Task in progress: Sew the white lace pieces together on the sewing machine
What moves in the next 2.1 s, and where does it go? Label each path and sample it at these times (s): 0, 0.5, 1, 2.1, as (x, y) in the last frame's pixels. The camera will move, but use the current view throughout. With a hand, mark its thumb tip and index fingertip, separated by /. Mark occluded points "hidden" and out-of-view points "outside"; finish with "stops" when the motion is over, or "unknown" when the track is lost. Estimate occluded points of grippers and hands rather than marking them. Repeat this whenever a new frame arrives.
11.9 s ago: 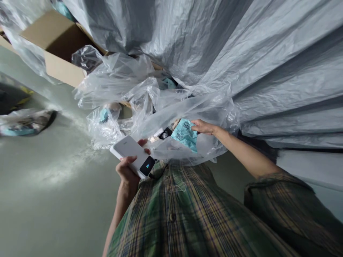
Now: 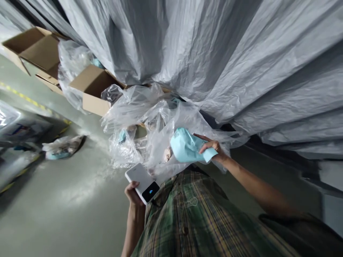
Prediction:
white power bank: (143, 183) (151, 175) hidden (152, 177)
turquoise fabric piece: (190, 146) (178, 169) (191, 167) (187, 161)
left hand: (138, 185)/(142, 169) (148, 177)/(156, 164) unknown
right hand: (199, 153)/(200, 153) (188, 161)/(180, 162) (191, 135)/(189, 141) (181, 153)/(187, 153)

